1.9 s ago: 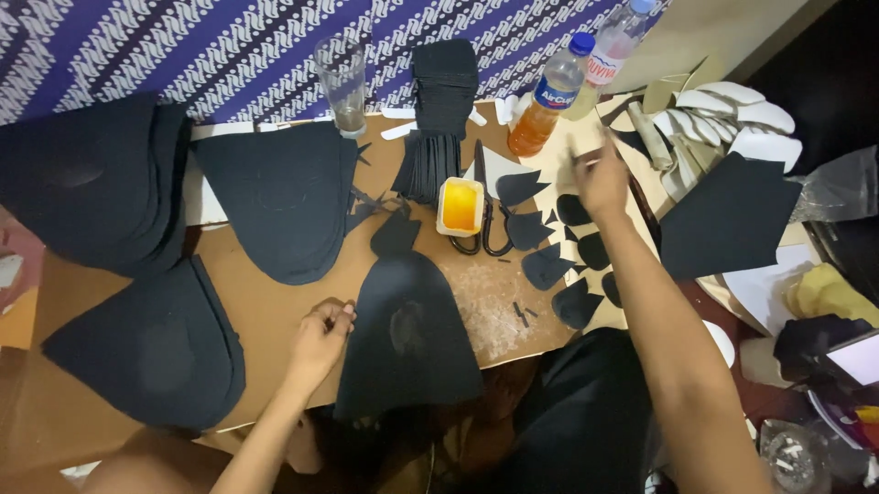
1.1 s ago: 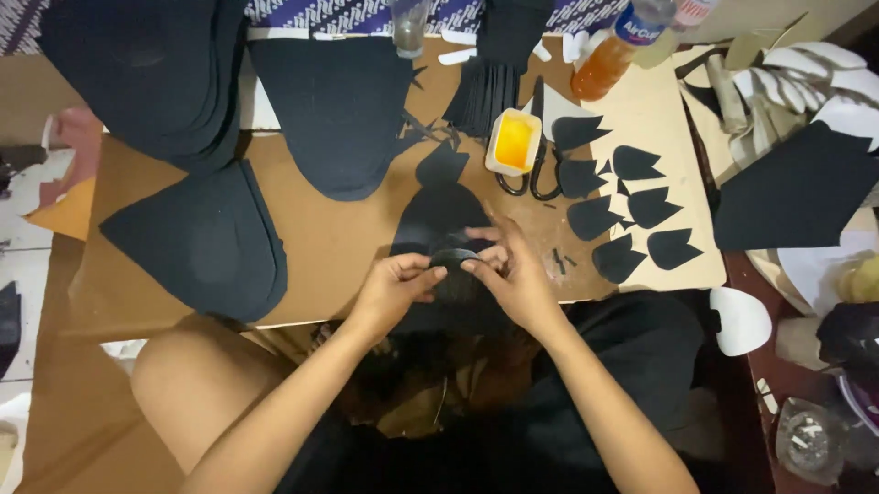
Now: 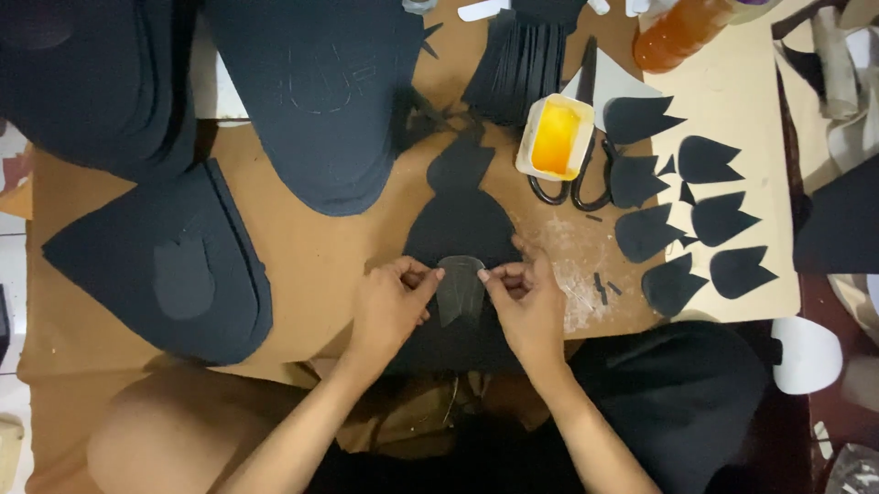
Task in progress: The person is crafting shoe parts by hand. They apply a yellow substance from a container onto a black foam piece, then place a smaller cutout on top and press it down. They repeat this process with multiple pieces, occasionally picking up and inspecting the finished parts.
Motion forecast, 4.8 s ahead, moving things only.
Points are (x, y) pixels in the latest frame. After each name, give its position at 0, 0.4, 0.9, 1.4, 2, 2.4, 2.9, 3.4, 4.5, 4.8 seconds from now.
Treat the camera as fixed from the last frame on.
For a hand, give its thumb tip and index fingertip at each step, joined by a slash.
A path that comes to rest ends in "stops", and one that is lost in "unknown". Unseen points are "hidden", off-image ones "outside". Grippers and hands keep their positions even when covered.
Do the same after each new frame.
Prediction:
left hand: (440, 278)/(434, 281) (442, 277)/(434, 281) (442, 274)/(432, 281) (437, 272)/(428, 281) (434, 282)/(446, 275) (445, 293)/(447, 269) (435, 283)/(445, 264) (414, 287)/(428, 258) (454, 303)/(451, 266) (456, 307)/(449, 267)
right hand: (482, 272)/(515, 244) (484, 272)/(514, 244) (486, 270)/(518, 242) (496, 271)/(533, 246) (487, 277)/(497, 232) (478, 284)/(489, 237) (476, 284)/(498, 228) (496, 282)/(516, 227) (468, 291)/(484, 232) (466, 292)/(477, 234)

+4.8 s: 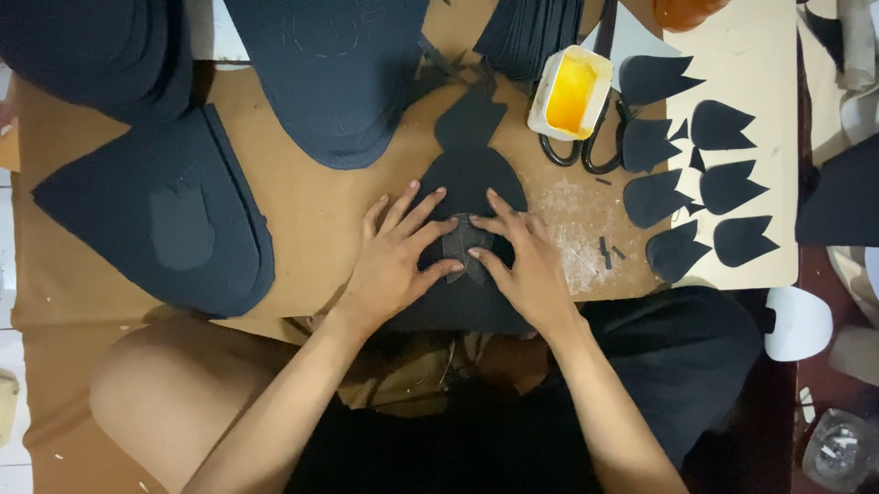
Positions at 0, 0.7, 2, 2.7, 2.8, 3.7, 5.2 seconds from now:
small black tulip-shaped cutout: (466, 247) (466, 247) (469, 257) hidden hidden (487, 269) outside
large rounded black foam piece: (466, 242) (466, 242) (466, 242) (466, 242) (466, 242) (479, 270) outside
left hand: (463, 265)/(457, 225) (455, 274)/(456, 225) (442, 247)/(467, 215) (497, 264)/(487, 215) (510, 280)/(497, 223) (478, 250)/(458, 234) (487, 486)/(477, 466)
right hand: (475, 249)/(488, 190) (477, 278)/(486, 206) (439, 368)/(474, 290) (526, 324)/(566, 264) (552, 318)/(599, 266) (499, 283)/(605, 214) outside/(555, 405)

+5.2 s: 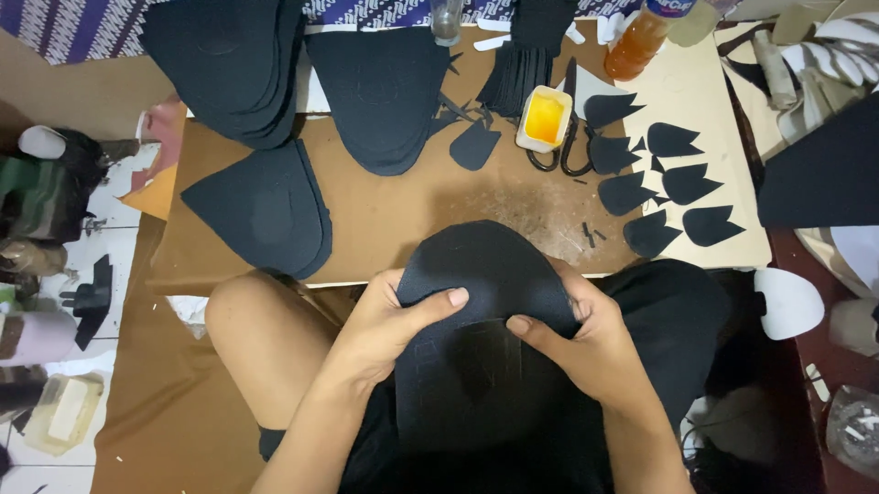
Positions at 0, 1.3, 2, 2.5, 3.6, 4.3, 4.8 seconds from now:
small black tulip-shaped cutout: (481, 360) (471, 343) (476, 350) (477, 345) (482, 235) stops
large rounded black foam piece: (481, 340) (467, 327) (471, 331) (467, 326) (477, 234) stops
left hand: (469, 296)/(463, 288) (457, 283)/(468, 280) (465, 298)/(469, 298) (480, 322)/(477, 293) (469, 238)/(474, 207) (476, 256)/(473, 217) (475, 261)/(454, 210)
right hand: (504, 321)/(517, 255) (493, 325)/(529, 272) (501, 325)/(557, 240) (501, 320)/(550, 235) (492, 225)/(516, 171) (486, 248)/(500, 185) (487, 254)/(506, 194)

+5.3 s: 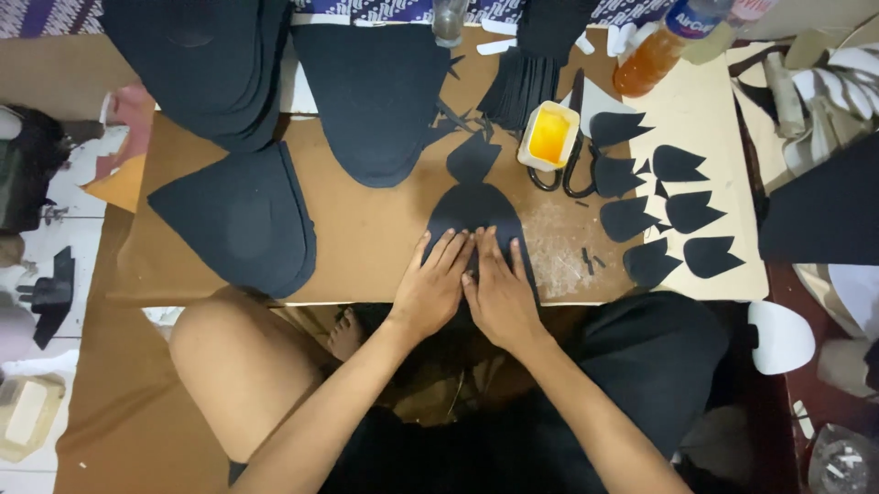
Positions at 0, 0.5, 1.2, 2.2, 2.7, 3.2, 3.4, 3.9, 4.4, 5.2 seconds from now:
small black tulip-shaped cutout: hidden hidden (471, 250) (482, 279) (485, 343) (482, 350) (480, 353) (477, 361) (341, 198) outside
large rounded black foam piece: (472, 254) (472, 254) (472, 254) (482, 272) (486, 316) (489, 360) (489, 361) (473, 341) (456, 385) outside
left hand: (463, 277)/(476, 241) (514, 286)/(503, 237) (497, 300)/(490, 251) (464, 248)/(457, 234) (458, 336)/(452, 328) (477, 384)/(427, 401) (477, 389)/(412, 394) (460, 389)/(453, 344) (438, 375)/(444, 330) outside
right hand: (466, 277)/(484, 231) (514, 289)/(568, 244) (517, 267)/(571, 224) (498, 264)/(566, 215) (500, 334)/(528, 277) (492, 385)/(523, 294) (492, 392)/(529, 283) (492, 365)/(513, 295) (486, 422)/(498, 304) (648, 295)/(671, 254)

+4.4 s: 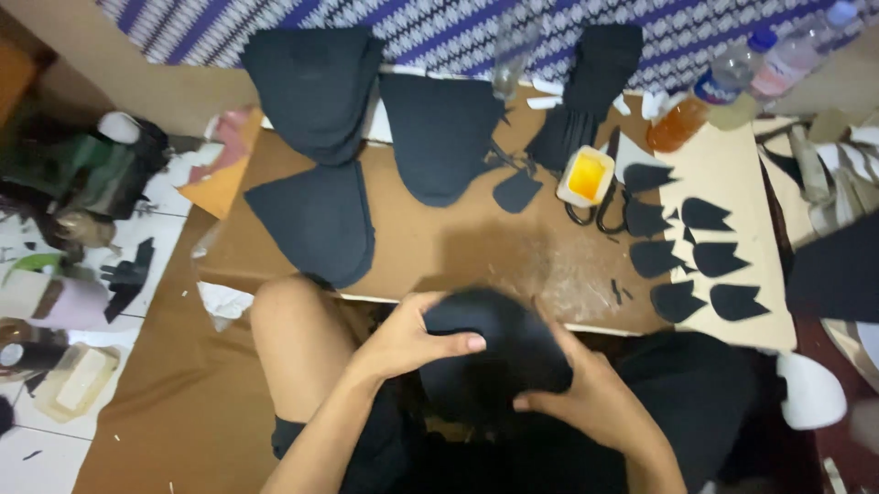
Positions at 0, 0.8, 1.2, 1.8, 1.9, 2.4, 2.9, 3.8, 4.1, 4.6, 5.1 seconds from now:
small black tulip-shaped cutout: (415, 194) outside (313, 72) stops
large rounded black foam piece: (492, 360) outside (315, 77) stops
large rounded black foam piece: (439, 132) (439, 132) (439, 132) (439, 132) (445, 126) (475, 179) (539, 264) (538, 263) (537, 276) (502, 281) (482, 285)
left hand: (480, 339)/(487, 308) (269, 36)/(256, 26) (305, 111)/(272, 117) (425, 139)/(394, 121) (423, 139)/(392, 115) (457, 186)/(452, 159) (493, 298)/(507, 268) (520, 310)/(515, 273) (523, 305)/(520, 278) (476, 275)/(476, 251) (468, 268)/(451, 244)
right hand: (515, 397)/(533, 301) (671, 316)/(693, 281) (656, 322)/(673, 295) (624, 331)/(632, 309) (616, 332)/(621, 311) (614, 308)/(605, 270) (573, 292)/(606, 255) (578, 259)/(599, 227) (573, 262)/(599, 233) (532, 317)/(588, 239) (571, 219)/(598, 198)

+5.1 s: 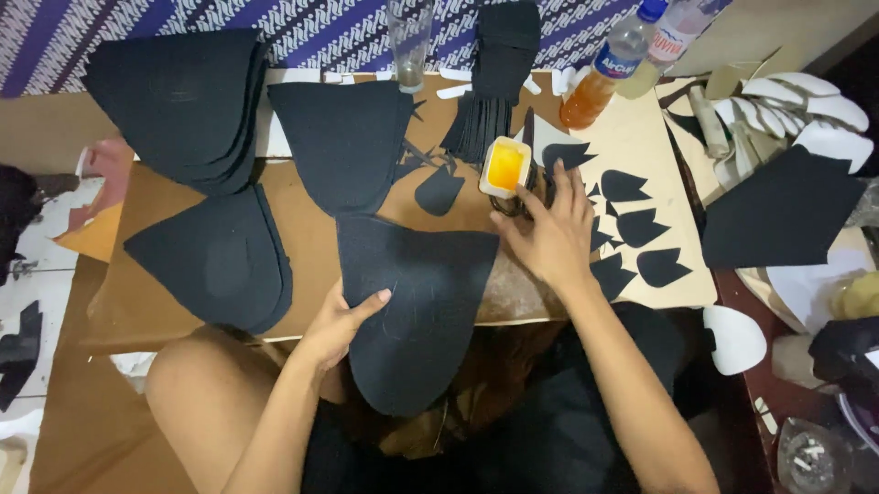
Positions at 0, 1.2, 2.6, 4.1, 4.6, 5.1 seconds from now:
large rounded black foam piece: (412, 305) (435, 288) (449, 266) stops
left hand: (393, 291)/(374, 263) (409, 267)/(388, 235) (422, 276)/(420, 246) stops
right hand: (493, 219)/(517, 191) (517, 190)/(525, 184) (456, 273)/(446, 252) (473, 290)/(461, 259) (470, 305)/(457, 273) (455, 326)/(442, 300)

